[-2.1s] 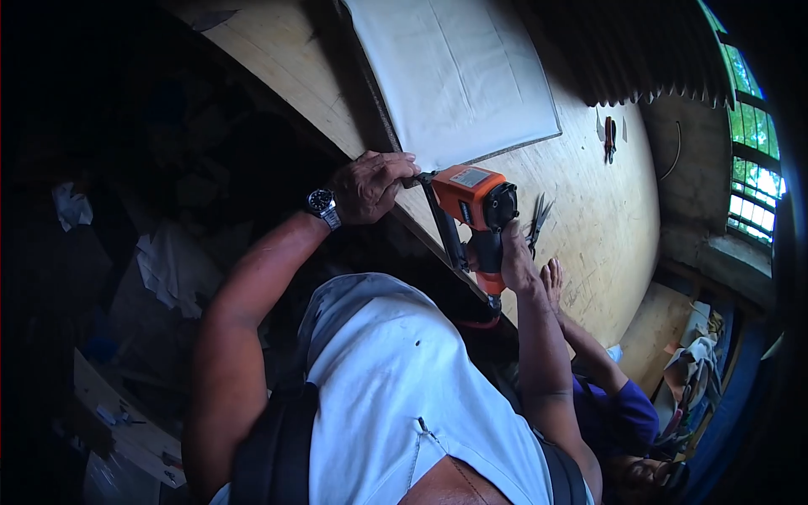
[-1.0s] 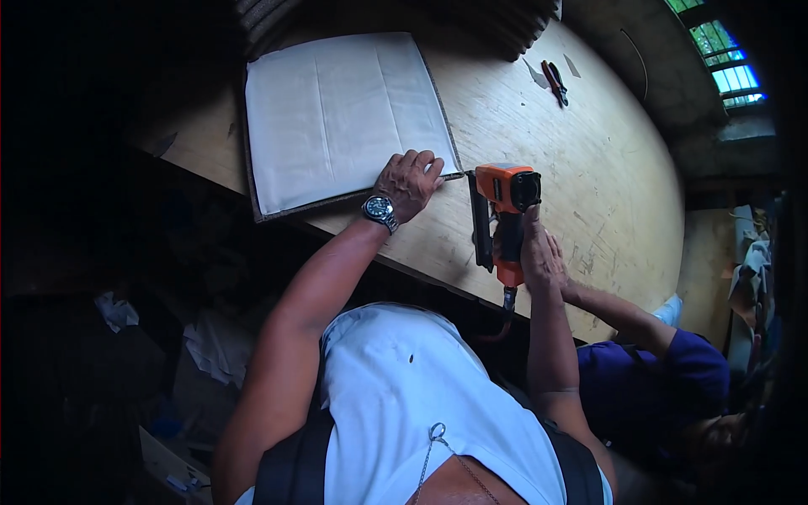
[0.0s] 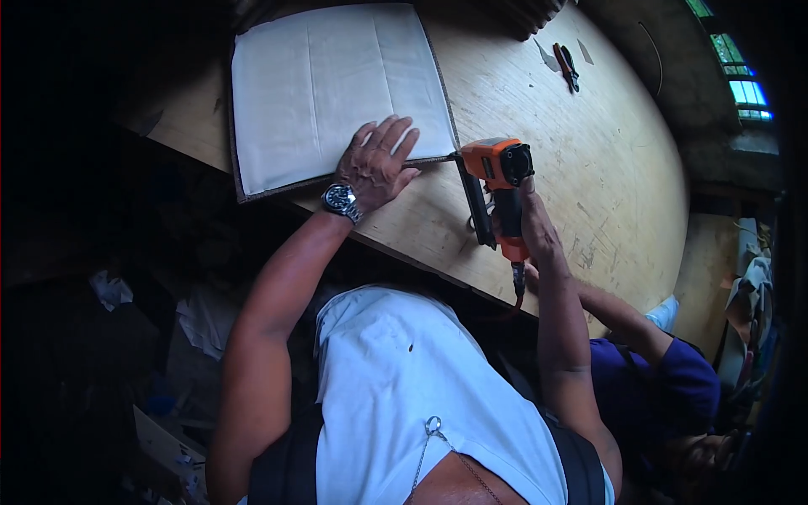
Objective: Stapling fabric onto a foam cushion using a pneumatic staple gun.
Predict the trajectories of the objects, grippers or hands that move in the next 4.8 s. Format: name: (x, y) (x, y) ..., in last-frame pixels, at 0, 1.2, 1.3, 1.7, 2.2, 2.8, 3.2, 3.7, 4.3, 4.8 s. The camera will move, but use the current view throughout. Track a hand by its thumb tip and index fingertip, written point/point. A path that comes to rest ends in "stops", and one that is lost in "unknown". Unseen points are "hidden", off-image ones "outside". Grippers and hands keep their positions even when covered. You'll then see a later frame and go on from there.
orange pneumatic staple gun: (497, 186) (456, 230) (469, 236) (413, 203) (373, 204) (380, 243) (463, 276) (496, 244) (493, 235) (454, 232)
square cushion with white fabric backing: (341, 96) (331, 97) (330, 97) (333, 95) (328, 95) (319, 93) (330, 96) (348, 92) (349, 91) (345, 115)
left hand: (409, 172)/(412, 135) (270, 134)/(244, 113) (272, 136)/(244, 113) (267, 140)/(242, 117) (269, 137)/(245, 114) (273, 138)/(249, 116) (348, 195)/(361, 168) (381, 191)/(405, 160) (428, 112)/(442, 91) (287, 34)/(282, 22)
right hand: (532, 175)/(494, 200) (496, 226)/(450, 249) (509, 237)/(462, 256) (445, 194)/(417, 217) (395, 189)/(384, 218) (415, 238)/(382, 256) (497, 289)/(458, 282) (524, 260)/(484, 261) (524, 254)/(476, 262) (451, 246)/(442, 258)

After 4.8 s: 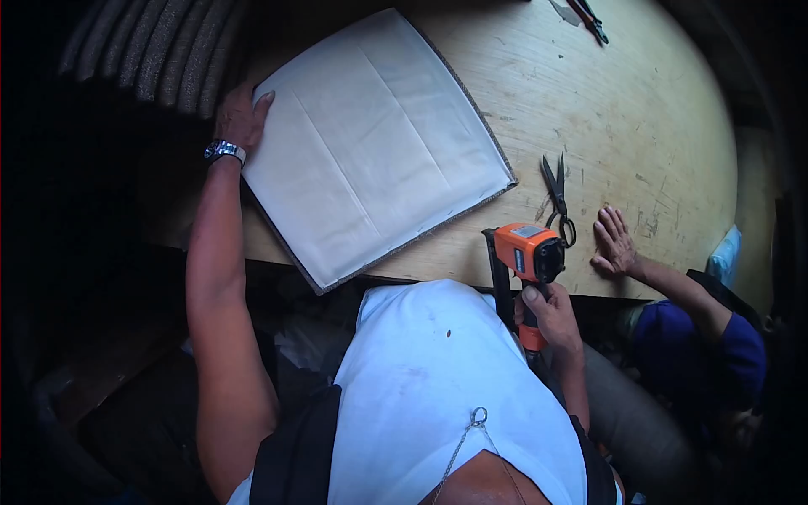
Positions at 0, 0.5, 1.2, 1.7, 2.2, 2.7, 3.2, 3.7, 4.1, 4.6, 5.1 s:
orange pneumatic staple gun: (525, 268) (567, 174) (584, 188) (643, 151) (761, 220) (571, 126) (538, 64) (553, 61) (547, 60) (520, 57) (513, 62)
square cushion with white fabric backing: (376, 149) (397, 122) (403, 158) (403, 146) (429, 155) (425, 156) (424, 158) (424, 157) (422, 157) stops
left hand: (272, 93)/(258, 80) (292, 125)/(267, 118) (417, 110)/(392, 71) (382, 65)/(349, 47) (423, 76)/(397, 50) (440, 58)/(428, 49) (437, 49)/(427, 45) (437, 48)/(428, 50) (436, 49)/(429, 52) (434, 49)/(429, 51) (303, 80)/(304, 77)
right hand: (525, 288)/(518, 291) (572, 174)/(559, 186) (622, 190)/(584, 184) (603, 169)/(604, 182) (724, 191)/(746, 201) (572, 119)/(561, 133) (539, 38)/(534, 76) (559, 36)/(551, 75) (553, 34)/(547, 74) (526, 31)/(527, 75) (518, 34)/(520, 77)

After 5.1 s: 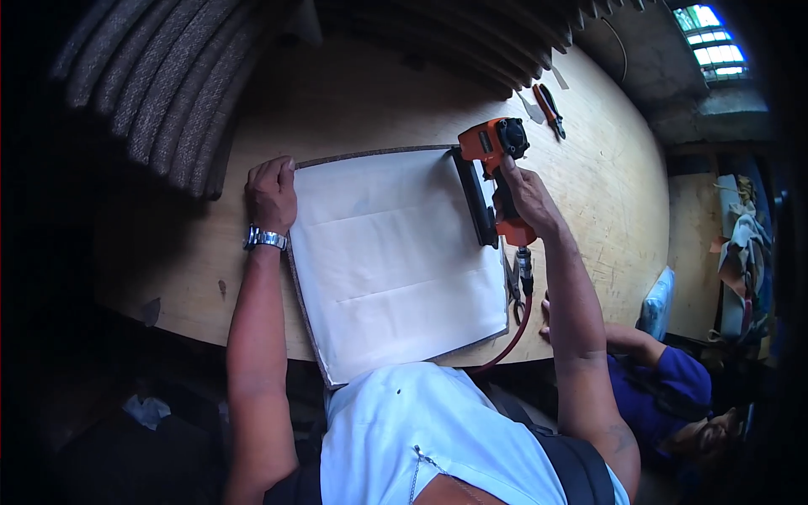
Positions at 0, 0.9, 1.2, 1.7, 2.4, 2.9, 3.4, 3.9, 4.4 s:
orange pneumatic staple gun: (494, 174) (433, 169) (399, 170) (355, 207) (445, 367) (495, 373) (484, 389) (489, 399) (543, 270)
square cushion with white fabric backing: (396, 255) (387, 259) (388, 258) (395, 263) (371, 221) (402, 282) (400, 275) (399, 273) (407, 268)
left hand: (291, 162)/(292, 158) (277, 158)/(285, 157) (276, 156)/(281, 152) (297, 155)/(295, 146) (263, 274)/(242, 272) (378, 400)/(370, 381) (403, 311)/(423, 266) (479, 212)/(472, 192) (499, 206)/(492, 197)
right hand: (506, 151)/(495, 185) (435, 143)/(437, 180) (400, 145)/(409, 178) (345, 215)/(372, 237) (450, 395)/(450, 372) (496, 393)/(491, 383) (480, 409)/(477, 406) (482, 419)/(474, 423) (558, 266)/(531, 273)

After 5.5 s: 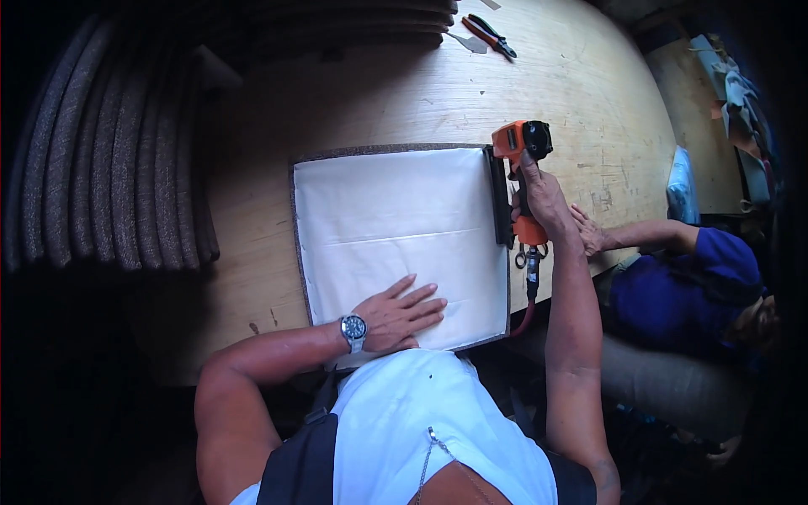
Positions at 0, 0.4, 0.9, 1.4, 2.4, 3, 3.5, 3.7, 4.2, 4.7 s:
orange pneumatic staple gun: (518, 173) (519, 173) (507, 173) (500, 170) (491, 172) (488, 172) (491, 171) (490, 172) (482, 168) (458, 164)
left hand: (425, 346)/(441, 306) (475, 205)/(463, 151) (476, 203)/(458, 145) (470, 211)/(460, 146) (448, 205)/(436, 146) (306, 338)/(294, 294) (385, 208)/(376, 149) (405, 170)/(373, 131) (407, 133)/(378, 140) (392, 121)/(373, 121)
right hand: (526, 152)/(514, 181) (524, 152)/(514, 181) (514, 152)/(505, 183) (503, 150)/(497, 181) (496, 154)/(488, 185) (496, 150)/(488, 181) (497, 149)/(490, 183) (497, 150)/(489, 184) (487, 147)/(480, 178) (457, 142)/(460, 177)

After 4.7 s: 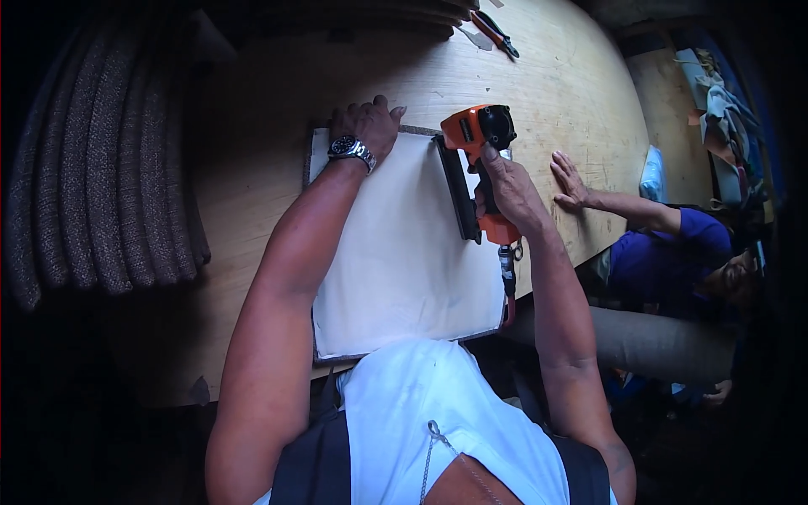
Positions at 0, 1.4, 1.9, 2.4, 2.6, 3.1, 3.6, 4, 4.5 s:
orange pneumatic staple gun: (477, 162) (438, 148) (422, 149) (404, 141) (381, 144) (352, 124) (471, 340) (525, 349) (509, 321)
square cushion with white fabric backing: (407, 240) (398, 237) (395, 238) (394, 233) (395, 235) (400, 234) (410, 235) (424, 237) (406, 223)
left hand: (401, 110)/(377, 108) (347, 119)/(336, 115) (346, 117)/(335, 106) (325, 102)/(334, 108) (316, 100)/(331, 103) (294, 107)/(278, 89) (341, 119)/(337, 97) (464, 245)/(473, 212) (368, 282)/(367, 248)
right hand: (485, 142)/(473, 173) (447, 125)/(443, 160) (424, 125)/(426, 155) (398, 118)/(405, 147) (378, 120)/(389, 151) (344, 129)/(362, 164) (480, 372)/(473, 340) (518, 367)/(511, 358) (508, 343)/(504, 329)

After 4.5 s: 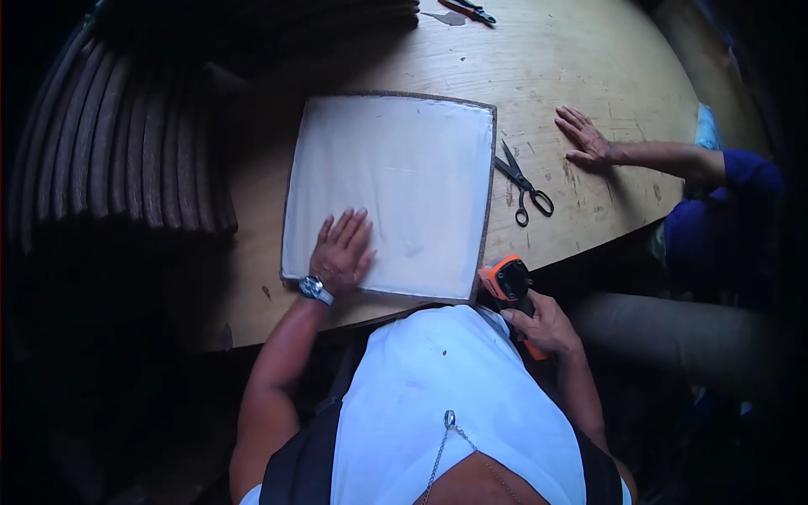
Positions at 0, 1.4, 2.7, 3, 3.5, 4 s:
orange pneumatic staple gun: (509, 293) (517, 236) (477, 279) (476, 281) (449, 298) (421, 314)
square cushion with white fabric backing: (391, 193) (384, 186) (382, 192) (377, 192) (369, 203) (361, 214)
left hand: (363, 249)/(359, 218) (447, 255)/(447, 241) (436, 292)/(419, 247) (392, 308)/(371, 273) (393, 319)/(368, 283) (388, 320)/(350, 279)
right hand: (503, 318)/(508, 304) (518, 254)/(537, 254) (479, 290)/(499, 294) (473, 292)/(495, 296) (443, 312)/(467, 309) (416, 326)/(441, 323)

